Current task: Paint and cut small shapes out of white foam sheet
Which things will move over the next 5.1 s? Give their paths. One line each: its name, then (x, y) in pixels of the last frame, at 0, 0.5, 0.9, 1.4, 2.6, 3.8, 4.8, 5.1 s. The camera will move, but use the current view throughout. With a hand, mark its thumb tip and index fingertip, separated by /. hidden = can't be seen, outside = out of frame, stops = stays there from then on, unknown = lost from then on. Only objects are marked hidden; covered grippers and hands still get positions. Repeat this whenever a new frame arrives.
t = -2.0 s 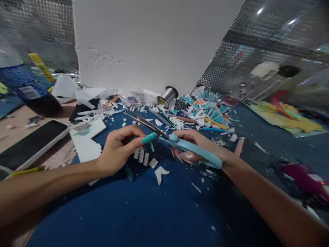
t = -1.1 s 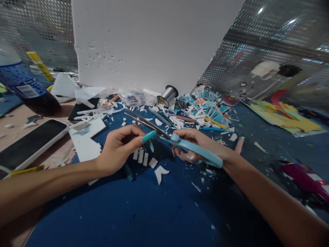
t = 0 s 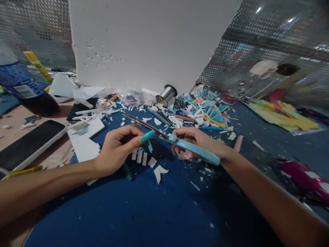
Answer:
small teal and white foam piece: (150, 143) (150, 144) (150, 144) (149, 144) (154, 152) (152, 143) (144, 134) (143, 133)
left hand: (152, 137)/(143, 142) (153, 137)/(143, 141) (152, 137)/(143, 141) (152, 137)/(143, 141) (149, 144)/(150, 147) (147, 136)/(147, 140) (143, 127)/(138, 132) (143, 125)/(137, 131)
right hand: (173, 161)/(177, 150) (173, 159)/(175, 147) (173, 157)/(175, 147) (172, 154)/(179, 149) (171, 127)/(171, 144) unknown

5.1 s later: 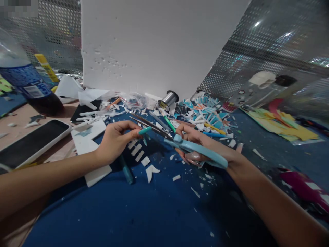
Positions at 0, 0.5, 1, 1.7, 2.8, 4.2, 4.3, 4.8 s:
left hand: (145, 129)/(139, 134) (146, 130)/(140, 134) (145, 133)/(142, 135) (148, 134)/(143, 134) stops
right hand: (181, 156)/(181, 139) (178, 149)/(182, 139) (177, 150)/(182, 141) (179, 154)/(182, 143) (176, 155)/(185, 140) (188, 162)/(186, 141) (188, 162)/(186, 141) (185, 163)/(187, 141)

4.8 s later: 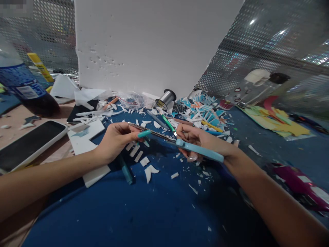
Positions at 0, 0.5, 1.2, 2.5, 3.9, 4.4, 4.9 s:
light blue scissors: (180, 143) (180, 142) (184, 123) (176, 130) (183, 134) stops
small teal and white foam piece: (145, 139) (146, 139) (147, 141) (151, 147) (160, 155) (154, 152) (153, 156)
left hand: (145, 135)/(140, 136) (146, 135)/(140, 135) (147, 137)/(139, 135) (150, 142)/(145, 141) (164, 153)/(150, 156) (157, 146)/(150, 139) (157, 153)/(149, 150)
right hand: (183, 161)/(185, 139) (181, 156)/(184, 138) (178, 136)/(192, 124) (173, 147)/(184, 138) (166, 145)/(175, 161) (180, 139)/(185, 161) (163, 140)/(176, 156)

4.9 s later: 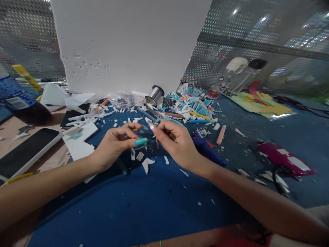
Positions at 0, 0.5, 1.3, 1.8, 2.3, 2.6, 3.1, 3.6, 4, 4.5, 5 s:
dark blue hot glue gun: (206, 148) (206, 148) (206, 148) (206, 148) (206, 148) (206, 148) (206, 148) (206, 148) (205, 140) hidden (151, 120)
small teal and white foam piece: (142, 145) (147, 153) (144, 158) (145, 162) (142, 157) (144, 164) (140, 160) (135, 156) (136, 152) stops
left hand: (145, 142)/(137, 140) (148, 154)/(143, 152) (149, 153)/(149, 153) (150, 161)/(146, 162) (151, 151)/(144, 153) (154, 162)/(149, 162) (149, 155)/(144, 155) (145, 146)/(139, 149) (141, 140)/(139, 145) stops
right hand: (148, 129)/(161, 142) (142, 145)/(152, 152) (141, 145)/(152, 154) (142, 137)/(151, 145) (150, 120)/(156, 122) (141, 136)/(146, 130) (146, 128)/(156, 133) (204, 151)/(211, 138) (206, 147)/(211, 143) (199, 130)/(198, 150) (173, 141)/(189, 162)

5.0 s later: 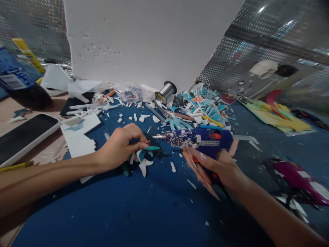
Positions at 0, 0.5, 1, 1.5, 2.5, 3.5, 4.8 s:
dark blue hot glue gun: (206, 142) (198, 142) (197, 142) (199, 142) (200, 142) (230, 133) (222, 157)
small teal and white foam piece: (141, 154) (142, 154) (142, 154) (142, 154) (141, 155) (141, 155) (149, 154)
left hand: (150, 142)/(145, 148) (148, 141)/(144, 148) (148, 142)/(145, 148) (147, 142)/(144, 148) (147, 143)/(145, 149) (151, 142)/(146, 147) (156, 155)/(147, 158)
right hand: (189, 152)/(204, 178) (187, 154)/(204, 182) (185, 155)/(202, 182) (185, 154)/(202, 182) (187, 155)/(203, 182) (203, 138)/(214, 137) (159, 128)/(158, 133)

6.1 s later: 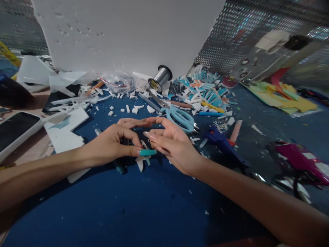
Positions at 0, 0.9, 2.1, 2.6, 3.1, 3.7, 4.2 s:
small teal and white foam piece: (146, 146) (145, 150) (146, 154) stops
left hand: (148, 151)/(140, 154) (146, 159)/(140, 160) (147, 163)/(141, 164) (147, 164)/(138, 166) stops
right hand: (145, 132)/(146, 123) (142, 139)/(142, 127) (142, 148)/(141, 132) (141, 149)/(142, 133) (141, 148)/(140, 133) stops

